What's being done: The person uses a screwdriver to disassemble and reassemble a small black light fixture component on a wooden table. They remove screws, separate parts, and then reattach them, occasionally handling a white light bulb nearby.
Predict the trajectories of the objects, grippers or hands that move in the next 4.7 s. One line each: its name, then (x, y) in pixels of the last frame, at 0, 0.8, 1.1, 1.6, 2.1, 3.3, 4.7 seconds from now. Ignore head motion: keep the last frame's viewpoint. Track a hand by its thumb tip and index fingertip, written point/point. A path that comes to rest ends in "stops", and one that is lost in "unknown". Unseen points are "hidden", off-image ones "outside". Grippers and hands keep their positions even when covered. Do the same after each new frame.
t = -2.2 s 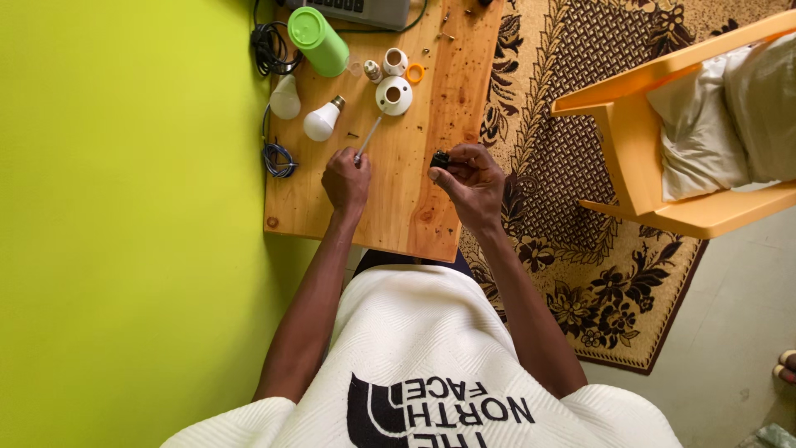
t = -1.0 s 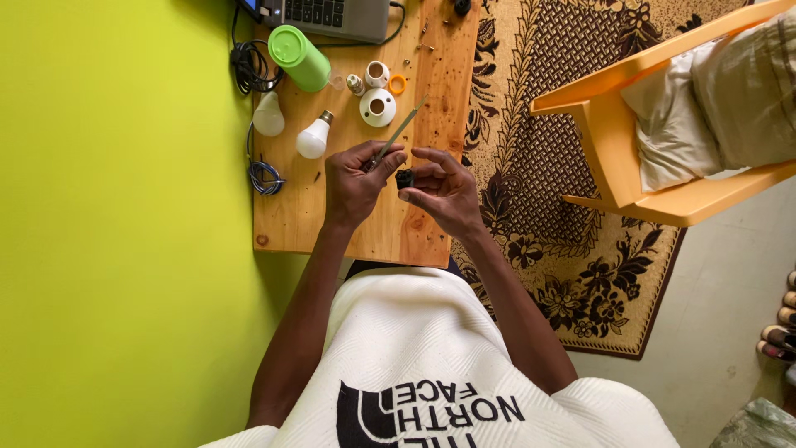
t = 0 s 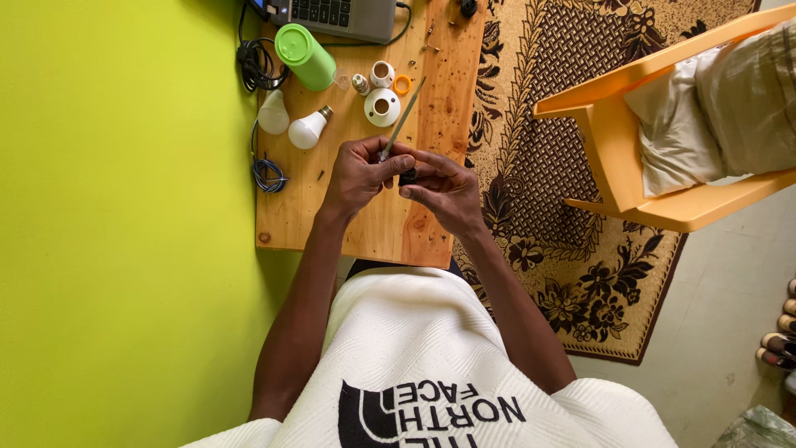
screwdriver with clear handle: (393, 137) (400, 138) (398, 137) (386, 137) (334, 157) (384, 134) (399, 138)
small black lamp holder component: (407, 175) (403, 178) (402, 177) (405, 175) (418, 166) (415, 161) (420, 156)
small dark screw: hidden hidden hidden hidden (423, 152) (416, 147) (408, 141)
left hand: (408, 158)/(410, 156) (406, 155)/(407, 160) (407, 155)/(404, 164) (408, 154)/(407, 157) (341, 161)/(340, 164) (411, 149)/(410, 149) (412, 152)/(413, 141)
right hand: (408, 190)/(412, 152) (408, 191)/(413, 153) (408, 191)/(411, 154) (408, 188)/(412, 153) (419, 176)/(427, 145) (414, 171)/(422, 140) (411, 165)/(420, 133)

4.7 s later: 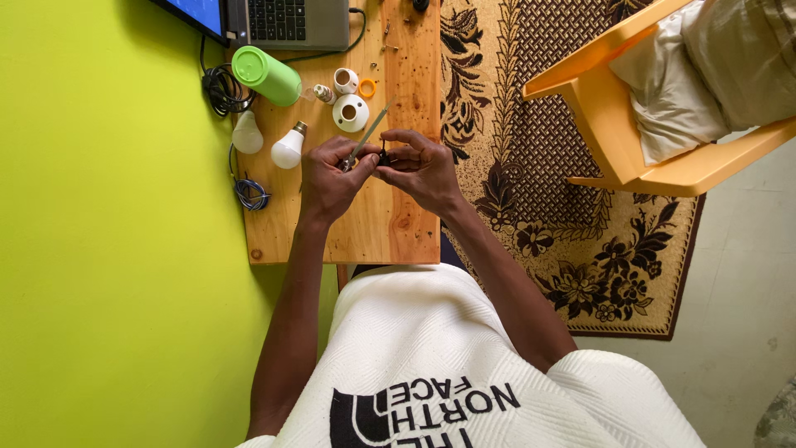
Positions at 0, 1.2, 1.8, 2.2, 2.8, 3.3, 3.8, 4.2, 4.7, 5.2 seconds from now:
screwdriver with clear handle: (358, 146) (366, 181) (367, 174) (358, 176) (352, 172) (346, 177) (353, 176) (354, 177) (348, 174) (348, 174)
small black lamp holder component: (384, 159) (399, 126) (396, 125) (400, 122) (398, 110) (396, 110) (394, 106) stops
small dark screw: (383, 144) (406, 114) (405, 113) hidden hidden hidden hidden hidden hidden hidden
left hand: (373, 157)/(374, 146) (362, 201)/(359, 172) (361, 200)/(360, 167) (354, 185)/(362, 166) (349, 184)/(344, 168) (347, 186)/(346, 169) (343, 187)/(352, 179) (351, 185)/(353, 173) (351, 189)/(341, 173) (346, 189)/(341, 181)
right hand: (377, 170)/(383, 137) (395, 141)/(407, 104) (394, 141)/(405, 104) (397, 136)/(404, 103) (393, 125)/(400, 91) (392, 124)/(398, 91) (392, 120)/(397, 85) stops

